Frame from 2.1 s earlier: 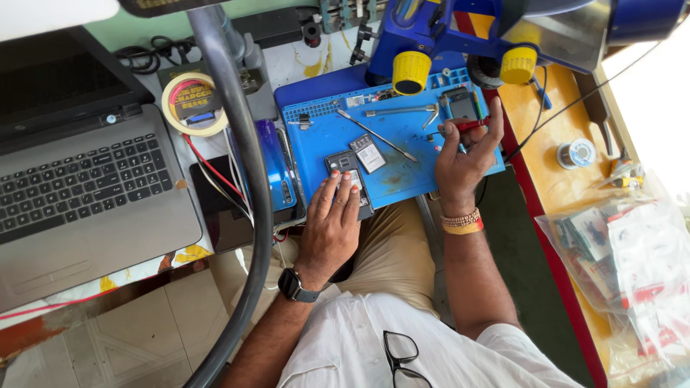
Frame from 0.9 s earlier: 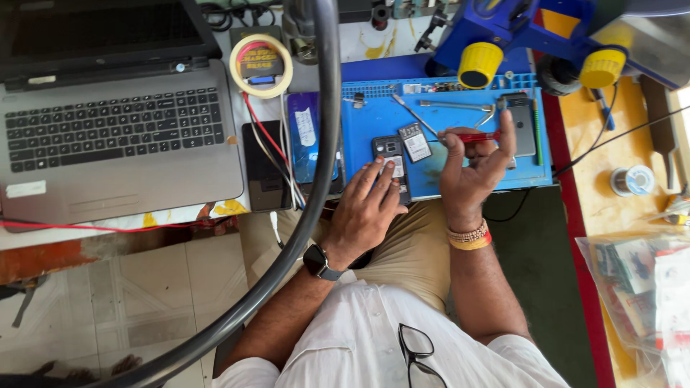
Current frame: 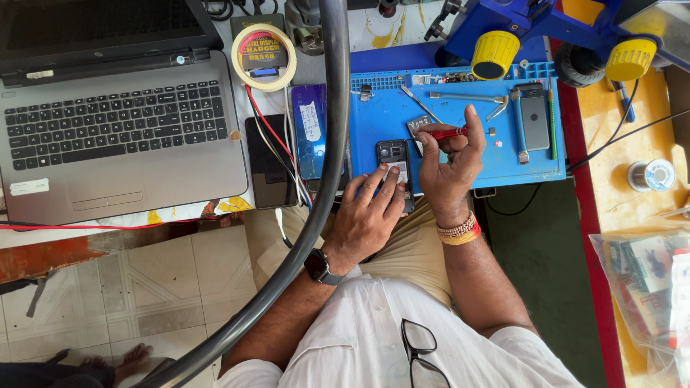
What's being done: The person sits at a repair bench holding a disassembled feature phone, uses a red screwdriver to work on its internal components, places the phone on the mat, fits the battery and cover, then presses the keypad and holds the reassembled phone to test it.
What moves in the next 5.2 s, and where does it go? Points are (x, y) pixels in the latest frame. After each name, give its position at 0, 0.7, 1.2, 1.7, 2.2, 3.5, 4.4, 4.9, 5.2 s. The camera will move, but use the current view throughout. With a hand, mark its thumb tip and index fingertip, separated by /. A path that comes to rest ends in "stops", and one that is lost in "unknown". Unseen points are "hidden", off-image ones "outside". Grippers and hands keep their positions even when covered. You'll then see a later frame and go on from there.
red screwdriver: (441, 134) (440, 134) (437, 135) (430, 138) (431, 138) (426, 129) (423, 124) (430, 123) (429, 121)
right hand: (426, 134)/(471, 108) (426, 134)/(468, 108) (422, 134)/(463, 109) (416, 134)/(447, 110) (417, 134)/(450, 111) (418, 128)/(431, 99) (419, 124)/(429, 93) (422, 119)/(428, 94) (416, 121)/(428, 94)

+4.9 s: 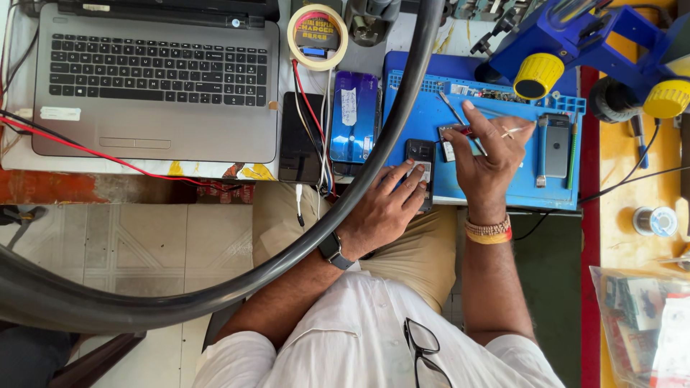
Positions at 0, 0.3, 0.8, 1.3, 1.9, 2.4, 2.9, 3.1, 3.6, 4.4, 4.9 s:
red screwdriver: (458, 130) (458, 129) (453, 127) (446, 133) (452, 131) (445, 133) (451, 134) (452, 133) (447, 133) (549, 160) (532, 155)
left hand: (416, 200)/(419, 186) (416, 203)/(419, 184) (417, 207)/(420, 184) (417, 207)/(419, 184) (415, 206)/(418, 185) (415, 206)/(418, 184) (412, 200)/(416, 185) (411, 198)/(415, 185) (413, 198)/(414, 184) (439, 211)/(433, 170) (419, 205)/(440, 168)
right hand: (450, 126)/(463, 102) (444, 127)/(463, 101) (443, 126)/(460, 97) (447, 129)/(461, 99) (445, 126)/(464, 101) (446, 128)/(462, 99) (438, 127)/(463, 103) (440, 124)/(467, 102) (439, 126)/(464, 97) (536, 155)/(599, 151) (519, 151)/(575, 141)

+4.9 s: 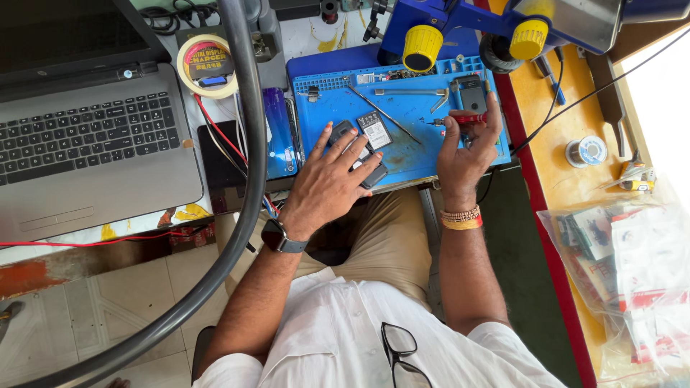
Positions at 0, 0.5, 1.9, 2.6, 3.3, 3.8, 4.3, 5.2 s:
red screwdriver: (461, 120) (454, 117) (421, 156) (414, 177) (416, 176) (398, 147) (396, 145) (375, 141)
left hand: (372, 197)/(379, 156) (373, 186)/(362, 149) (360, 171)/(372, 169) (365, 184)/(373, 185) (365, 189)/(375, 187) (362, 187)/(355, 171) (368, 188)/(366, 170) (366, 185)/(365, 171)
right hand: (450, 118)/(494, 95) (444, 115)/(482, 91) (404, 158)/(453, 130) (399, 177)/(444, 149) (404, 176)/(446, 147) (388, 144)/(415, 121) (387, 144)/(413, 122) (378, 135)/(376, 109)

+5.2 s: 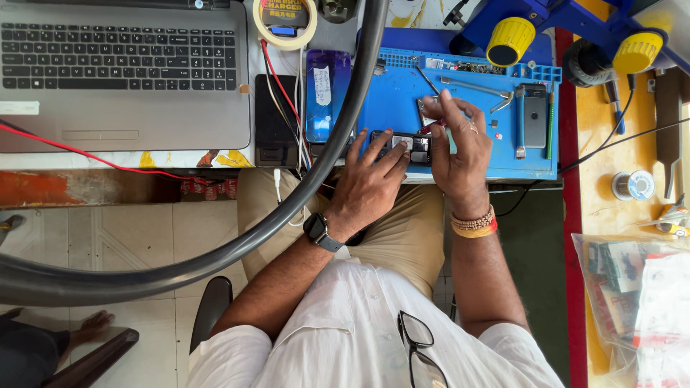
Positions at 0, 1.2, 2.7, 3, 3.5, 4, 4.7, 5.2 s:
red screwdriver: (428, 128) hidden (521, 132) (520, 130) (525, 135) (484, 155) (473, 163) (466, 168)
left hand: (402, 173)/(403, 159) (397, 179)/(399, 158) (389, 158)/(393, 149) (390, 159)/(394, 150) (402, 174)/(404, 161) (409, 151)/(426, 153) (411, 158)/(419, 159) (407, 171)/(413, 170)
right hand: (431, 123)/(439, 95) (405, 127)/(418, 98) (514, 128)/(576, 117) (508, 124)/(568, 110) (513, 128)/(573, 122) (468, 151)/(534, 137) (456, 159)/(520, 144) (449, 166)/(509, 143)

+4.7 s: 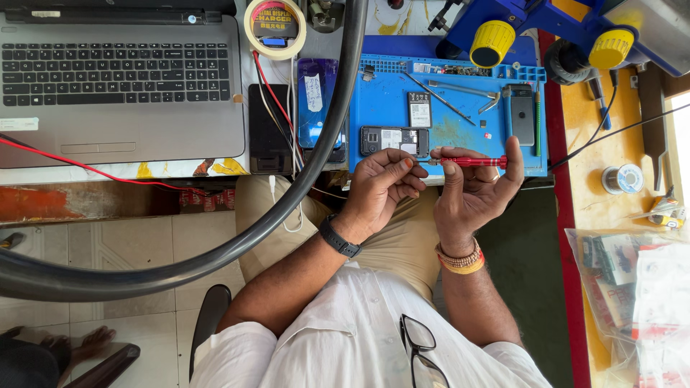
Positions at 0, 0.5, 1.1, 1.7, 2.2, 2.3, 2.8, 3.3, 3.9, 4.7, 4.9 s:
red screwdriver: (465, 162) (458, 167) (451, 175) (454, 154) (429, 144) (427, 144) (423, 145) (419, 154) (421, 168) (419, 160) (418, 158)
left hand: (404, 160)/(412, 161) (401, 173)/(407, 172) (397, 185)/(403, 185) (390, 166)/(388, 154) (386, 160)/(394, 134) (386, 159)/(394, 133) (388, 158)/(396, 133) (390, 159)/(398, 149) stops
right hand: (448, 159)/(509, 142) (441, 166)/(497, 140) (435, 174)/(487, 145) (437, 155)/(490, 129) (415, 144)/(444, 114) (414, 145)/(442, 113) (410, 147)/(436, 114) (411, 152)/(430, 132) (412, 166)/(433, 161) (422, 162)/(433, 146) (419, 154)/(427, 137)

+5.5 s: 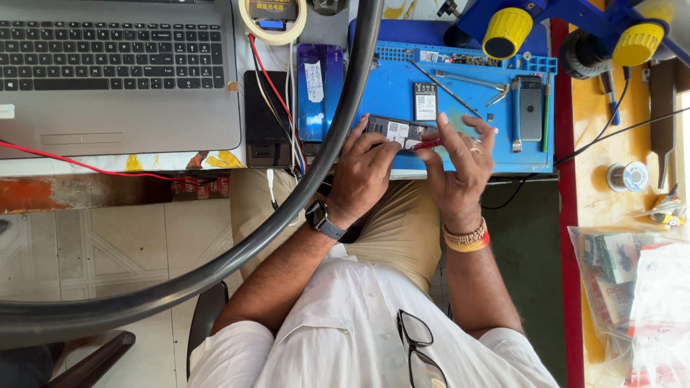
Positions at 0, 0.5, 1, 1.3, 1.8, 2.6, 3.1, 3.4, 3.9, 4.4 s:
red screwdriver: (425, 144) (419, 148) (416, 149) (444, 138) (478, 125) (509, 121) (507, 120) (518, 120) (475, 132) (464, 136)
left hand: (388, 151)/(398, 146) (387, 154)/(394, 148) (390, 154)/(392, 148) (390, 154)/(392, 148) (392, 151)/(393, 147) (390, 152)/(392, 146) (391, 151)/(392, 147) (391, 151)/(392, 147) (403, 160)/(402, 151) (417, 169)/(419, 139)
right hand: (423, 145)/(438, 117) (408, 147)/(422, 124) (399, 149)/(415, 124) (417, 144)/(419, 130) (476, 131)/(478, 126) (503, 118)/(546, 102) (503, 116)/(540, 102) (513, 117)/(555, 104) (473, 131)/(512, 115) (462, 135)/(498, 120)

